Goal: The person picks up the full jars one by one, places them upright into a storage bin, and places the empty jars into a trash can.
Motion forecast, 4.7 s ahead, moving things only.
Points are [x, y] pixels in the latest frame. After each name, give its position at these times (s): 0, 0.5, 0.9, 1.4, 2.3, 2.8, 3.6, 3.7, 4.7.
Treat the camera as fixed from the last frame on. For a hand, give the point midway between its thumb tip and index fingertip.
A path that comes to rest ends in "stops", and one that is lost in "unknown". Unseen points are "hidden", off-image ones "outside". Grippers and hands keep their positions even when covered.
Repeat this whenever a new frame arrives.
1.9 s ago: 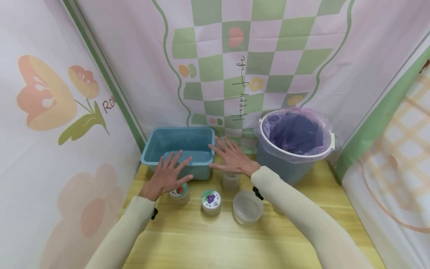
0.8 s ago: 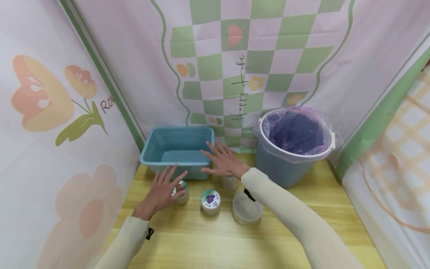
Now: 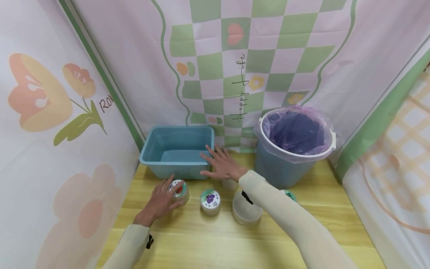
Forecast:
jar with strawberry lid: [179, 191] [178, 192] [179, 192] [178, 193] [168, 181] [161, 165] [163, 146] stops
left hand: [192, 191] [191, 191] [191, 192] [190, 194] [180, 180] [173, 165] [175, 145] stops

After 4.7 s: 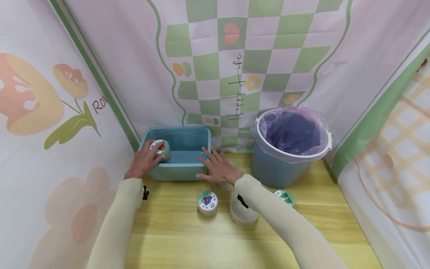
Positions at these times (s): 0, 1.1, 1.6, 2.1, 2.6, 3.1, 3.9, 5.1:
jar with strawberry lid: [160, 150] [164, 159] stops

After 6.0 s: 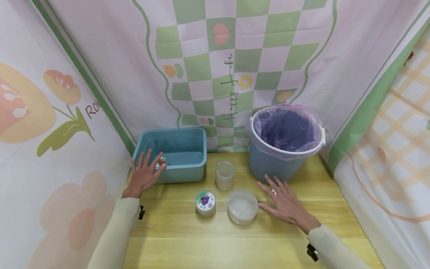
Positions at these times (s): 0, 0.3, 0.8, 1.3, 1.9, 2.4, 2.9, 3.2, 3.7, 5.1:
jar with green-patterned lid: [278, 197] [278, 197] [278, 197] [278, 198] [279, 199] [276, 196] [266, 188] [255, 183] [233, 169] [193, 149]
right hand: [268, 193] [274, 195] [281, 198] [285, 197] [285, 197] [283, 194] [271, 187] [261, 181] [240, 167] [199, 148]

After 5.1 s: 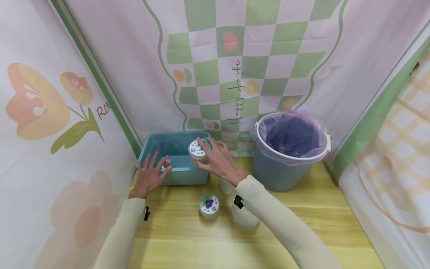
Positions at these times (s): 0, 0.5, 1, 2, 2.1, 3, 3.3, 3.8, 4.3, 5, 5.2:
jar with green-patterned lid: [200, 152] [194, 151] [193, 151] [191, 154] [191, 155] [192, 158] stops
right hand: [205, 150] [199, 149] [199, 148] [198, 153] [199, 153] [201, 153] [208, 151] [214, 153] [222, 155] [233, 159] [236, 160]

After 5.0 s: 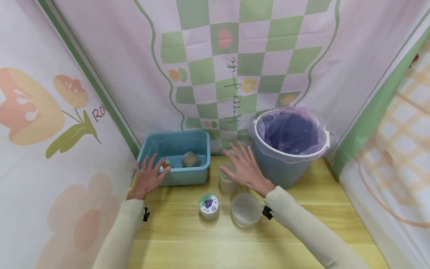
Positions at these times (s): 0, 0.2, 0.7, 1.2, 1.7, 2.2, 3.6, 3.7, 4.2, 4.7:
jar with grape lid: [209, 206] [209, 206] [209, 206] [209, 206] [209, 206] [209, 206] [209, 206] [209, 207] [210, 204] [218, 192]
left hand: [176, 163] [177, 163] [189, 169] [203, 180] [212, 190] [220, 201] [222, 208] [222, 207] [223, 203] [229, 192]
right hand: [232, 158] [234, 159] [241, 162] [254, 156] [279, 144] [308, 139] unknown

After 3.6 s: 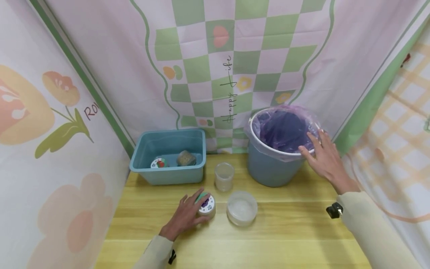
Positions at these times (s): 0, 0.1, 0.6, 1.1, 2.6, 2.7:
jar with grape lid: [205, 205] [205, 206] [206, 203] [214, 191] [256, 130] [261, 128]
left hand: [218, 206] [218, 206] [219, 202] [225, 191] [267, 131] [272, 128]

